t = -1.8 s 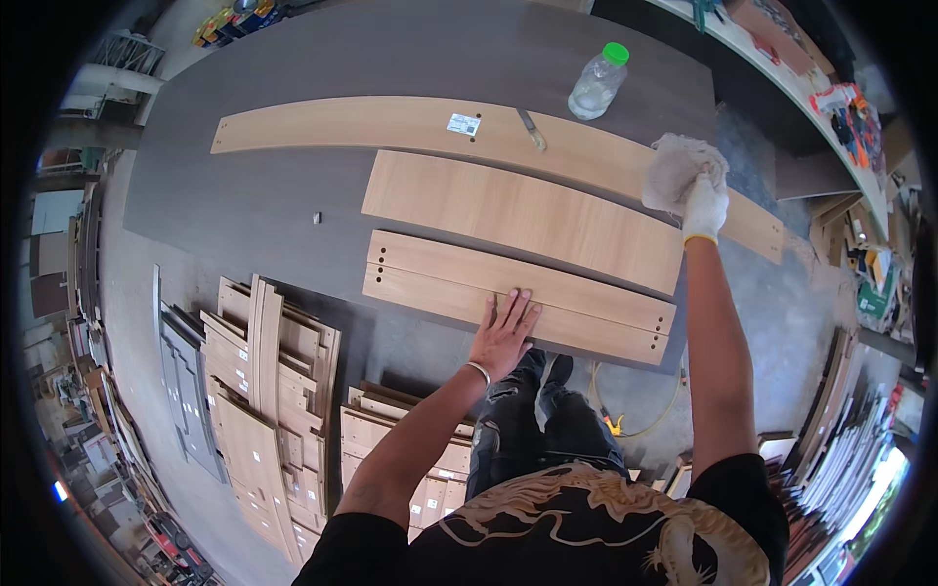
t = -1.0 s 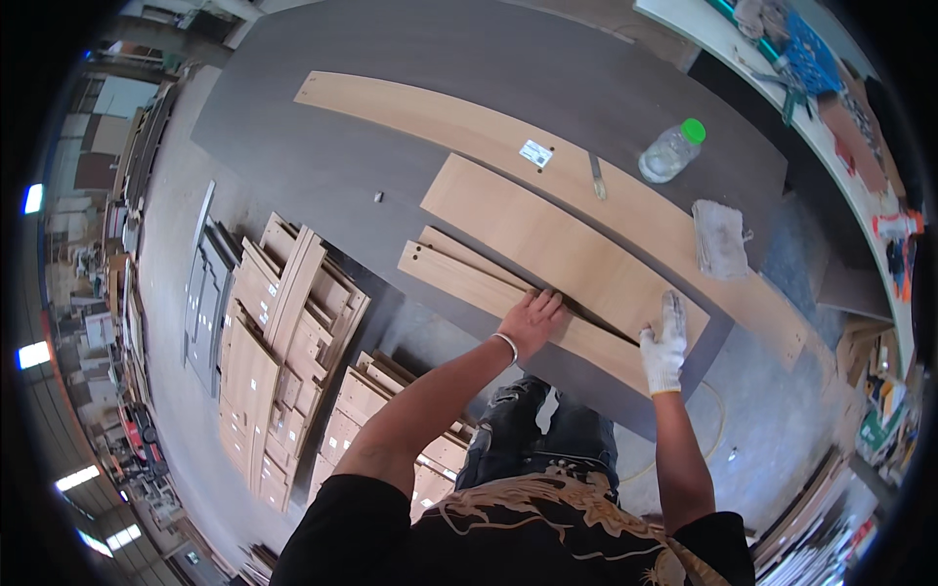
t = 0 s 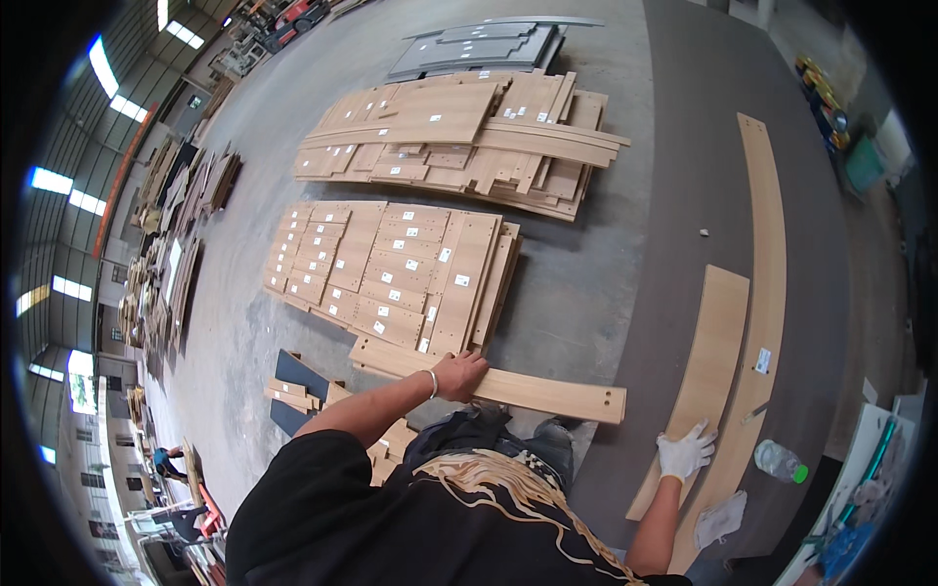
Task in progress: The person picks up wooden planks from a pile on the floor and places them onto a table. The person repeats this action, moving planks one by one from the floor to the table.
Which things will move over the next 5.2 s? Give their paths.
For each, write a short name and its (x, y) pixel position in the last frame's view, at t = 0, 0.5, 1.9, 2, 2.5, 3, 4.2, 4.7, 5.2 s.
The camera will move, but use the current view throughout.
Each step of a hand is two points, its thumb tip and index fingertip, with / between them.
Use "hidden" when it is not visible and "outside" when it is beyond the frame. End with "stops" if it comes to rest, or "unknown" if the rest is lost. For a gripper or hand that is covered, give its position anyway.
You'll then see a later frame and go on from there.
pair of long narrow wooden planks: (488, 382) (438, 343) (303, 387) (299, 381) (315, 370) (330, 352) (382, 331) (376, 292) (386, 290)
wide wooden plank: (703, 378) (670, 395) (405, 319) (396, 320) (382, 310) (358, 312) stops
left hand: (468, 397)/(483, 369) (426, 375)/(420, 347) (321, 392)/(317, 390) (318, 385)/(314, 382) (332, 372)/(330, 371) (336, 354)/(341, 351) (387, 333)/(390, 332) (390, 306)/(393, 305) (388, 336)/(379, 353)
right hand: (664, 440)/(710, 420) (658, 476)/(683, 436) (426, 316)/(425, 314) (413, 314)/(413, 312) (395, 303)/(399, 298) (367, 323)/(370, 319) (400, 301)/(391, 289) (409, 308)/(405, 284) (407, 294)/(402, 273)

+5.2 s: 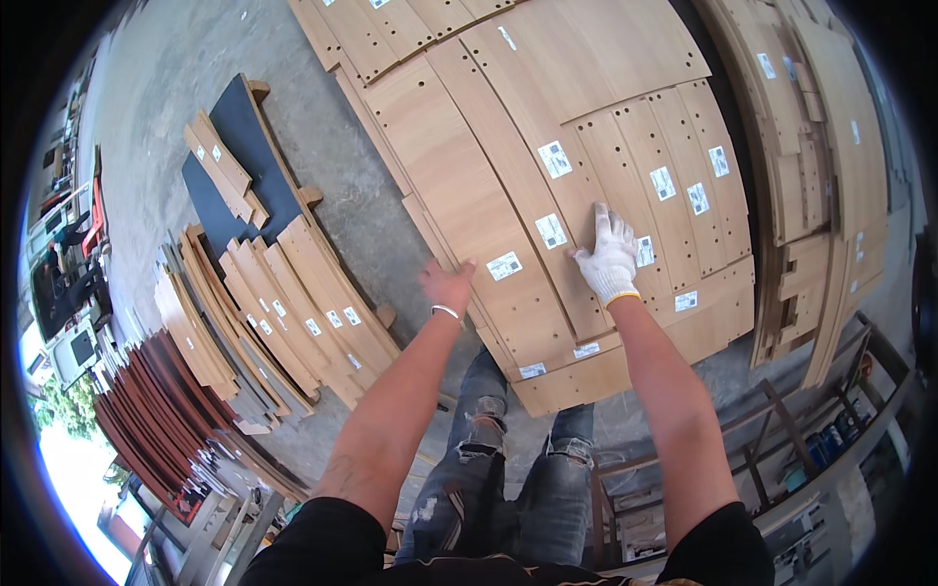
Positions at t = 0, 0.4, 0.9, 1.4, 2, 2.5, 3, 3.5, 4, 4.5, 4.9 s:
pair of long narrow wooden planks: (542, 183) (541, 190) (541, 187) (537, 184) (533, 185) (536, 185) (536, 182) (535, 180) (531, 181) (523, 182) (523, 182)
wide wooden plank: (465, 208) (459, 207) (460, 196) (472, 203) (488, 210) (478, 210) (469, 205) (466, 198) (454, 200) (453, 212) (453, 212)
left hand: (474, 263)/(432, 261) (481, 246)/(446, 254) (477, 240)/(441, 246) (539, 272)/(547, 237) (537, 272)/(541, 250) (501, 354)/(502, 339) (494, 294)/(462, 269) (491, 268)/(448, 263) (487, 275)/(458, 260) (463, 365)/(462, 355) (521, 412)/(520, 407)
right hand: (577, 252)/(603, 205) (565, 253)/(599, 200) (560, 259)/(549, 221) (566, 390)/(563, 375) (579, 319)/(572, 305) (594, 328)/(619, 323) (596, 322)/(620, 314) (576, 326)/(587, 319) (596, 308)/(628, 290) (589, 311)/(600, 289) (446, 458)/(423, 434)

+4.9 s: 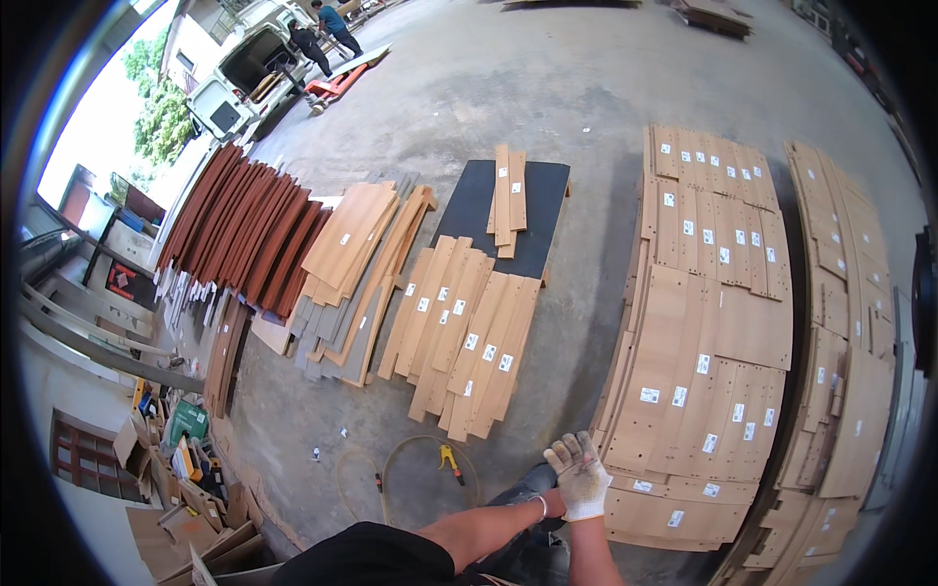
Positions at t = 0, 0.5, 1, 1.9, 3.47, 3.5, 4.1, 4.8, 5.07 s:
yellow air blow gun with hose: (447, 457) (447, 457) (447, 457) (447, 457) (575, 422) (576, 425) (564, 436) (571, 429) (565, 435)
bundle of short wooden planks: (463, 300) (463, 300) (463, 300) (463, 300) (463, 300) (463, 300) (474, 350) (468, 341) (458, 316)
left hand: (570, 503)/(566, 502) (542, 516)/(547, 521) (532, 497)/(538, 501) (511, 499)/(515, 498) (487, 433)/(480, 426) (486, 423)/(475, 414) (497, 408)/(478, 398) (483, 389)/(465, 379) (472, 355)/(455, 343)
right hand: (591, 455)/(583, 434) (529, 515)/(532, 495) (467, 520)/(447, 501) (504, 483)/(486, 474) (532, 410)/(527, 414) (534, 410)/(529, 415) (524, 407)/(522, 412) stops

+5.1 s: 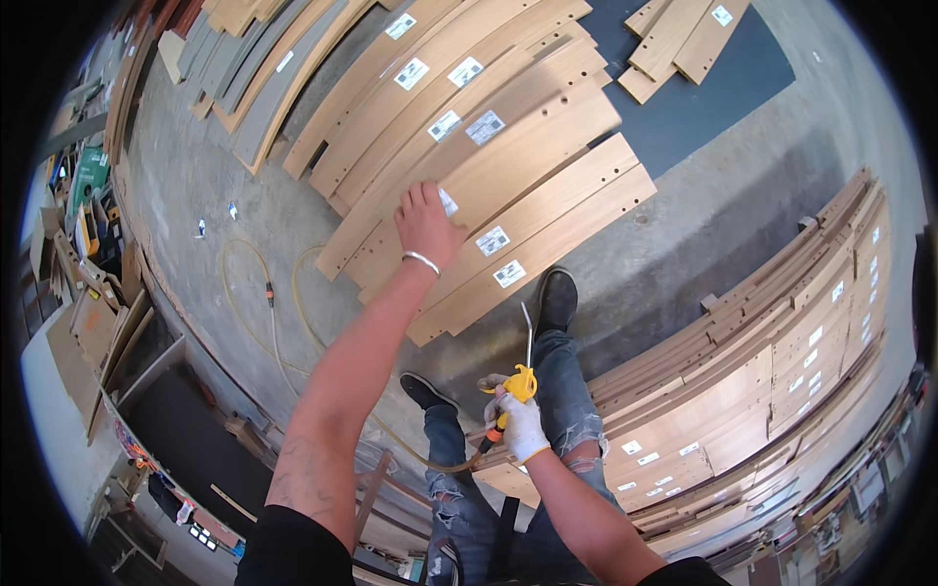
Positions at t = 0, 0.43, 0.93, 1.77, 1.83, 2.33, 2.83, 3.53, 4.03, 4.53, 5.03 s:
yellow air blow gun with hose: (520, 385) (522, 378) (518, 355) (511, 347) (510, 346) (515, 326) (501, 339) (543, 378) (524, 389) (541, 344) (446, 351)
bundle of short wooden planks: (476, 168) (483, 130) (466, 163) (428, 169) (432, 162) (404, 259) (390, 303) (429, 314) (249, 233) (278, 245) (233, 354)
left hand: (459, 225)/(437, 188) (464, 171)/(445, 124) (448, 227)/(421, 173) (438, 217)/(397, 182) (443, 208)/(401, 179) (402, 271)/(409, 255) (379, 268)/(402, 276) (396, 249)/(417, 249) (326, 226)/(296, 214) (341, 246)/(321, 232) (282, 343)/(269, 339)
right hand: (501, 388)/(492, 382) (502, 380)/(498, 372) (495, 356)/(492, 359) (483, 353)/(479, 358) (484, 353)/(479, 356) (495, 340)/(489, 344) (484, 362)/(487, 363) (522, 398)/(517, 401) (503, 408)/(497, 408) (519, 362)/(516, 372) (430, 387)/(440, 393)

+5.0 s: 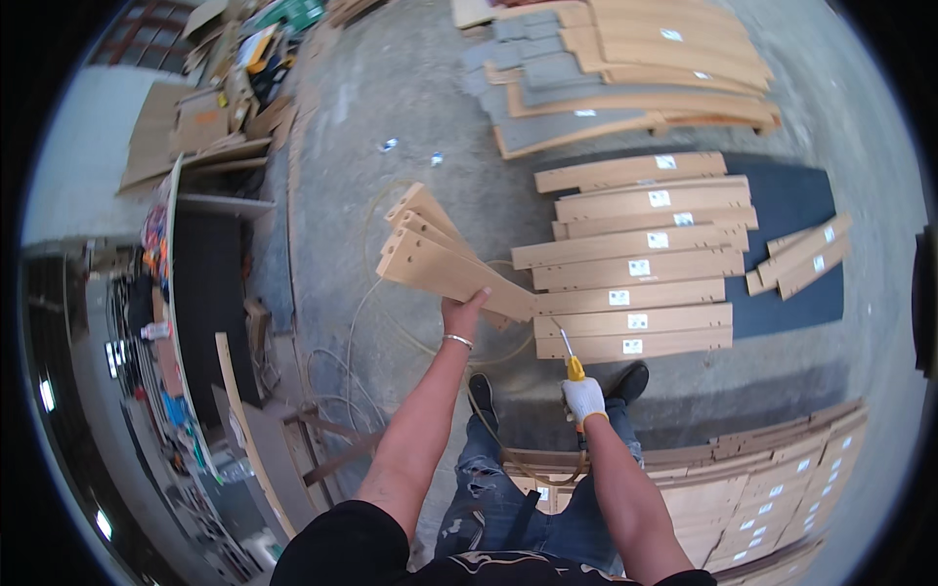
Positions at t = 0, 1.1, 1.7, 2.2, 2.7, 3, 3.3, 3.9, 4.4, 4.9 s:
yellow air blow gun with hose: (575, 369) (396, 401) (326, 450) (375, 441) (383, 448) (384, 447) (380, 447) (399, 461) (445, 497) (547, 424)
bundle of short wooden planks: (451, 267) (260, 500) (275, 511) (272, 501) (271, 490) (275, 495) (271, 490) (264, 466) (257, 475) hidden
left hand: (487, 289)/(471, 279) (288, 488)/(281, 484) (303, 498)/(292, 496) (299, 484)/(284, 482) (299, 484)/(285, 480) (311, 493)/(286, 483) (303, 491)/(282, 477) (291, 480)/(270, 469) (308, 449)/(289, 436) (508, 318)/(518, 326)
right hand: (564, 382)/(562, 391) (407, 420)/(411, 423) (330, 462)/(337, 454) (376, 452)/(382, 440) (383, 458)/(388, 447) (383, 455)/(389, 444) (379, 457)/(385, 447) (397, 469)/(404, 460) (454, 502)/(456, 491) (536, 428)/(537, 426)

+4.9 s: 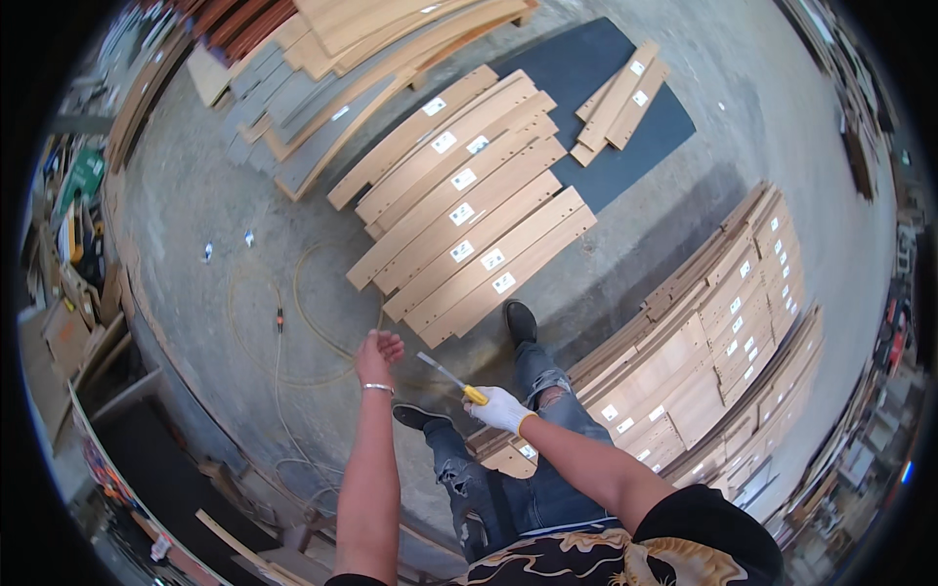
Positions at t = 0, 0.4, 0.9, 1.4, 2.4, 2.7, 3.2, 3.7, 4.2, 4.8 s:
yellow air blow gun with hose: (475, 396) (568, 338) (491, 312) (517, 363) (572, 278) (586, 257) (584, 247) (595, 245) (590, 248) (585, 244)
labelled narrow wooden plank: (638, 103) (638, 103) (638, 103) (638, 103) (638, 103) (632, 96) (627, 98) (620, 97) (603, 112) (607, 122)
labelled narrow wooden plank: (619, 95) (619, 95) (619, 95) (619, 95) (619, 95) (619, 95) (619, 95) (619, 95) (597, 82) (610, 83)
left hand: (375, 331)/(390, 331) (502, 292)/(500, 291) (408, 368)/(408, 367) (392, 348)/(391, 340) (535, 189)/(531, 174) (605, 145)/(605, 111) (618, 133)/(609, 103) (601, 134)/(595, 105) (592, 109)/(572, 88) (604, 149)/(590, 125)
right hand: (467, 406)/(469, 403) (551, 337)/(545, 341) (481, 322)/(478, 327) (499, 363)/(493, 365) (562, 274)/(556, 278) (577, 250)/(573, 253) (576, 239)/(570, 242) (586, 235)/(580, 239) (580, 237)/(573, 242) (574, 233)/(568, 239)

